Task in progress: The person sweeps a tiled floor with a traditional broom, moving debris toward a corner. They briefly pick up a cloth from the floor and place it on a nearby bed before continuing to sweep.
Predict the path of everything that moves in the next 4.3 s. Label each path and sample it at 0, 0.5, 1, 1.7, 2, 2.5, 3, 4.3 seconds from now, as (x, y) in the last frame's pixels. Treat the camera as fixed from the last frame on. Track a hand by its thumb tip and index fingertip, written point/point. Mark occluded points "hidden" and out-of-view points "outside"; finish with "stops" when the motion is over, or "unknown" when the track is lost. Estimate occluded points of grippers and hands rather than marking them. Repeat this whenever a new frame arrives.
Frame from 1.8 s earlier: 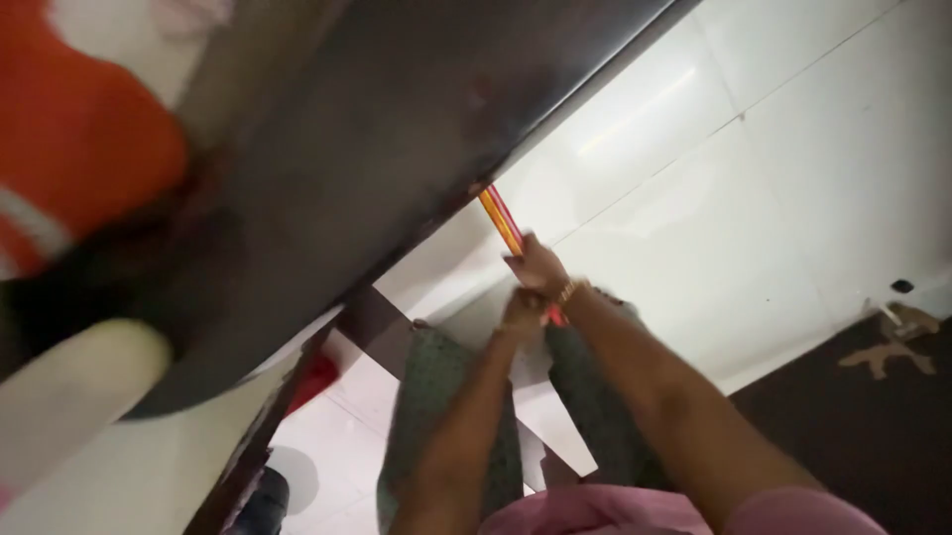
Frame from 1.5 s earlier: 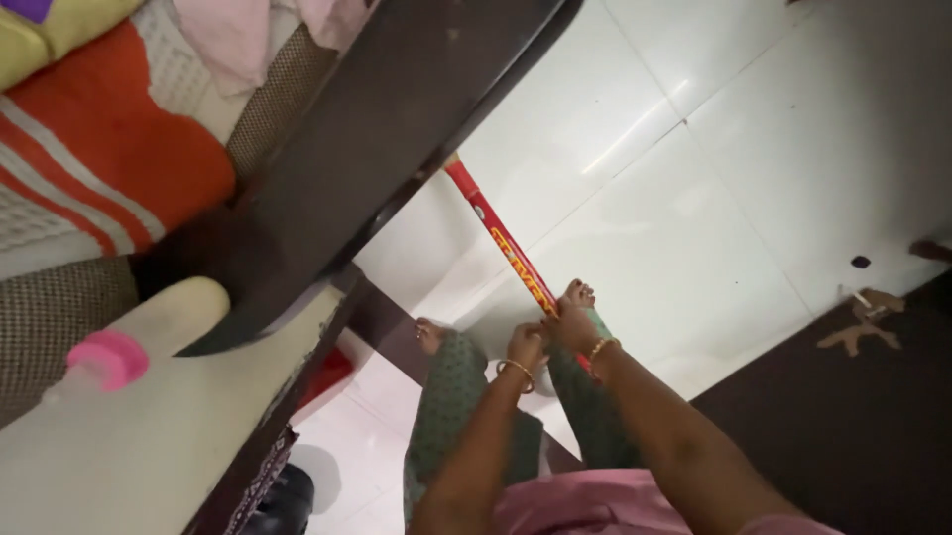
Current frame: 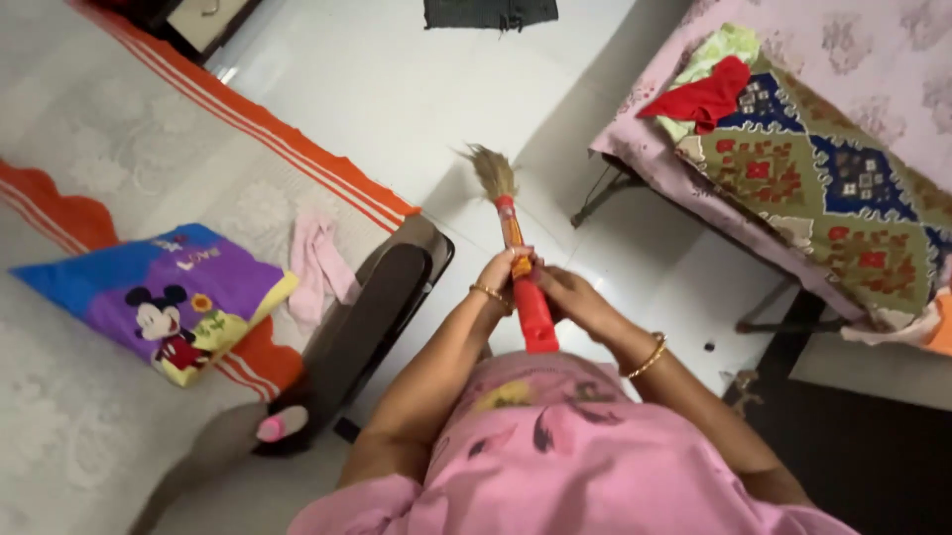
grass broom with red handle: (509, 223) (535, 87) outside outside outside outside outside outside
left hand: (532, 246)/(534, 255) (547, 100)/(558, 104) outside outside outside outside outside outside
right hand: (540, 267)/(526, 282) (561, 103)/(571, 71) outside outside outside outside outside outside

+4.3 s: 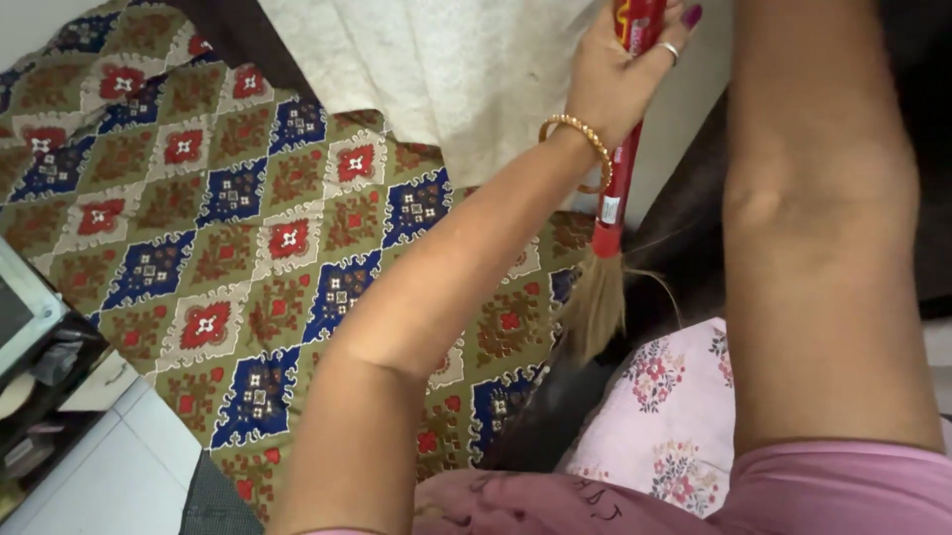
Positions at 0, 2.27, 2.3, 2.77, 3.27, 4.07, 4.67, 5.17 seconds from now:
grass broom with red handle: (619, 171) outside outside outside outside outside outside outside
dark checked cloth mat: (217, 502) (217, 502) (217, 502) (217, 502) (217, 502) (217, 502) (278, 498) (202, 524)
left hand: (682, 28)/(668, 9) outside outside outside outside outside outside outside

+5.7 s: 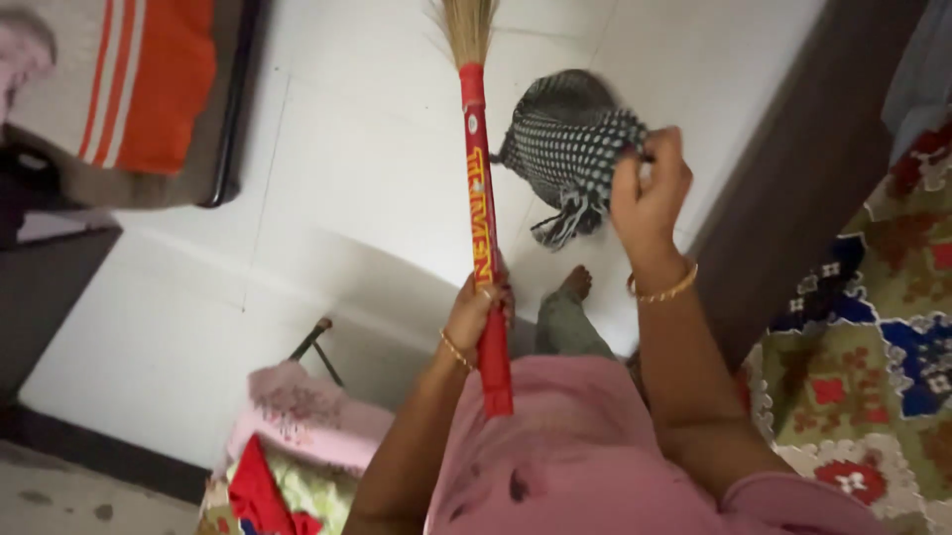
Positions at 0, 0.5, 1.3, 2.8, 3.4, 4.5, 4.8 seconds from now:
grass broom with red handle: (474, 137) (430, 158) (386, 216) (329, 315) (353, 364) (412, 306) (507, 314)
dark checked cloth mat: (568, 146) (626, 176) (581, 103) (512, 223) (251, 403) outside outside
left hand: (499, 291)/(501, 277) (495, 325)/(496, 300) (486, 360)/(485, 340) (436, 382)/(444, 374) (415, 389)/(416, 387) (492, 368)/(496, 356) (562, 394)/(563, 388)
right hand: (624, 155)/(633, 158) (590, 226)/(565, 208) (582, 224)/(554, 220) (591, 228)/(561, 226) outside (486, 470)/(479, 417) (549, 459)/(555, 414)

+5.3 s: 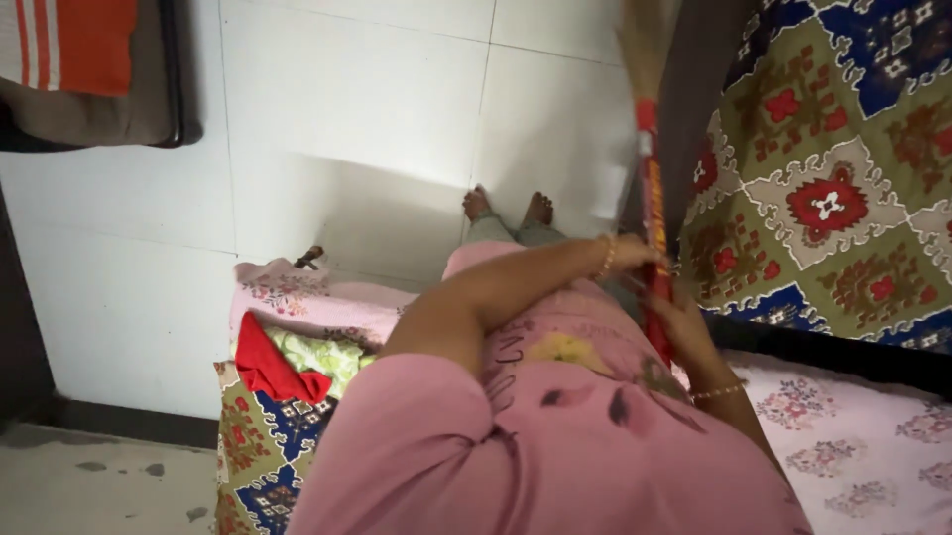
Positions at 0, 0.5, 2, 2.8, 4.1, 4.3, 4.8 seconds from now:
grass broom with red handle: (649, 156) (502, 185) (544, 337) (777, 356) (567, 307) (596, 314) (624, 300)
left hand: (666, 257)/(667, 260) (564, 264)/(565, 272) (495, 398)/(469, 380) (689, 340)/(669, 342) (458, 325)/(442, 327) (494, 302)/(482, 301) (550, 297)/(544, 303)
right hand: (644, 298)/(644, 274) (562, 283)/(546, 268) (453, 415)/(469, 399) (700, 360)/(707, 353) (462, 319)/(497, 320) (517, 296)/(537, 310) (558, 301)/(575, 315)

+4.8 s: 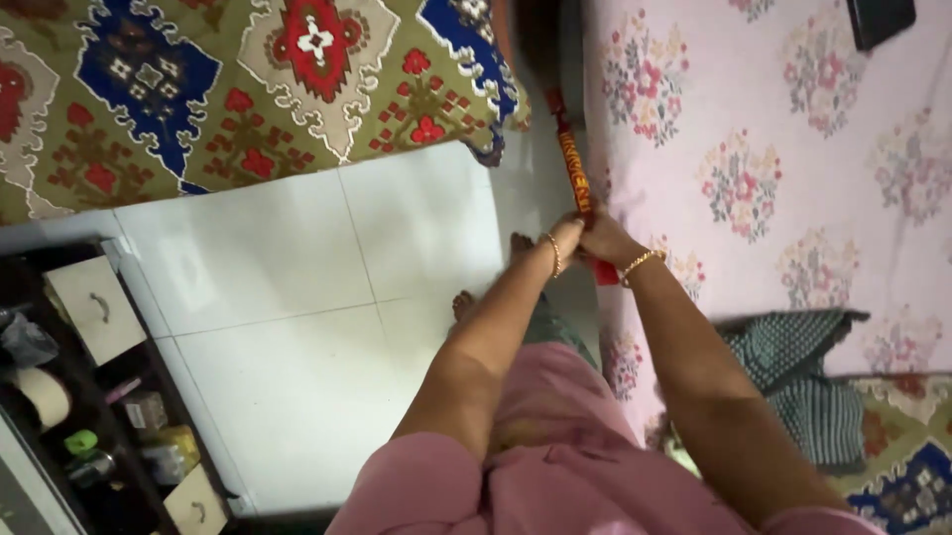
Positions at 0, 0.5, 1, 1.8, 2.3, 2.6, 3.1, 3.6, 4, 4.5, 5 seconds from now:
grass broom with red handle: (565, 134) (557, 342) (587, 297) (589, 336) (553, 417) (600, 333) (513, 426) (567, 448) (512, 472) (498, 457) (509, 447)
left hand: (586, 218)/(598, 217) (638, 419)/(639, 429) (611, 387)/(617, 387) (624, 404)/(629, 412) (628, 480)/(639, 491) (640, 402)/(644, 406) (598, 445)/(609, 449) (639, 496)/(654, 506) (620, 479)/(640, 501) (600, 453)/(620, 458) (599, 418)/(624, 422)
right hand: (579, 237)/(597, 196) (629, 488)/(625, 425) (592, 432)/(603, 387) (605, 461)/(604, 429) outside/(629, 508) (629, 486)/(634, 439) outside/(594, 492) outside/(627, 519) outside outside/(615, 499) (670, 528)/(628, 475)

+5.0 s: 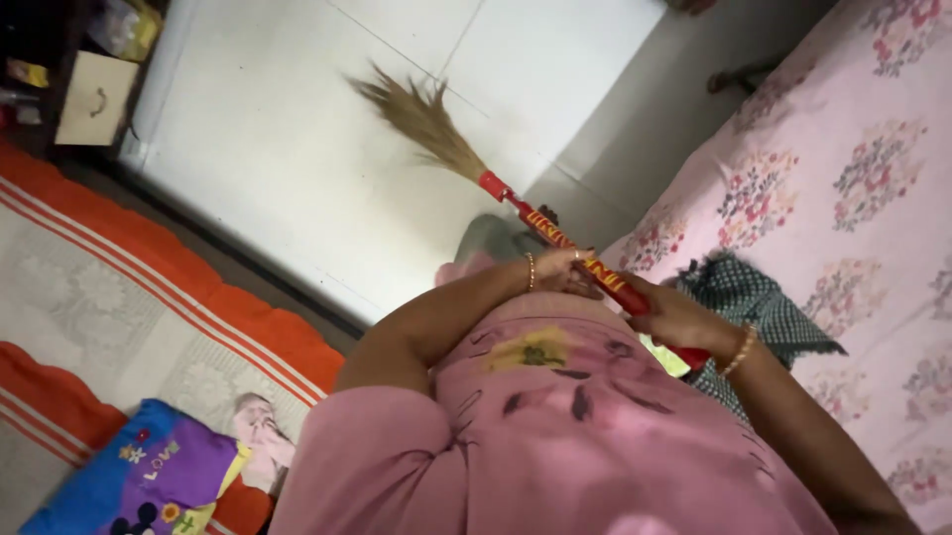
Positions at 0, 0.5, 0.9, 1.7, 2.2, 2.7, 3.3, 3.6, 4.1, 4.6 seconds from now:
grass broom with red handle: (516, 204) (551, 79) (526, 100) (461, 47) outside (549, 71) (554, 44) (544, 29) (521, 28) outside
left hand: (594, 252)/(607, 274) (616, 152)/(622, 163) (585, 132)/(588, 149) (568, 67)/(577, 68) outside/(608, 6) (629, 38)/(645, 35) (643, 6)/(659, 2) (651, 4)/(668, 1) outside outside
right hand: (629, 324)/(618, 274) (622, 219)/(621, 173) (585, 171)/(582, 154) (582, 93)/(571, 65) (612, 25)/outside (652, 13)/(618, 1) outside outside outside outside

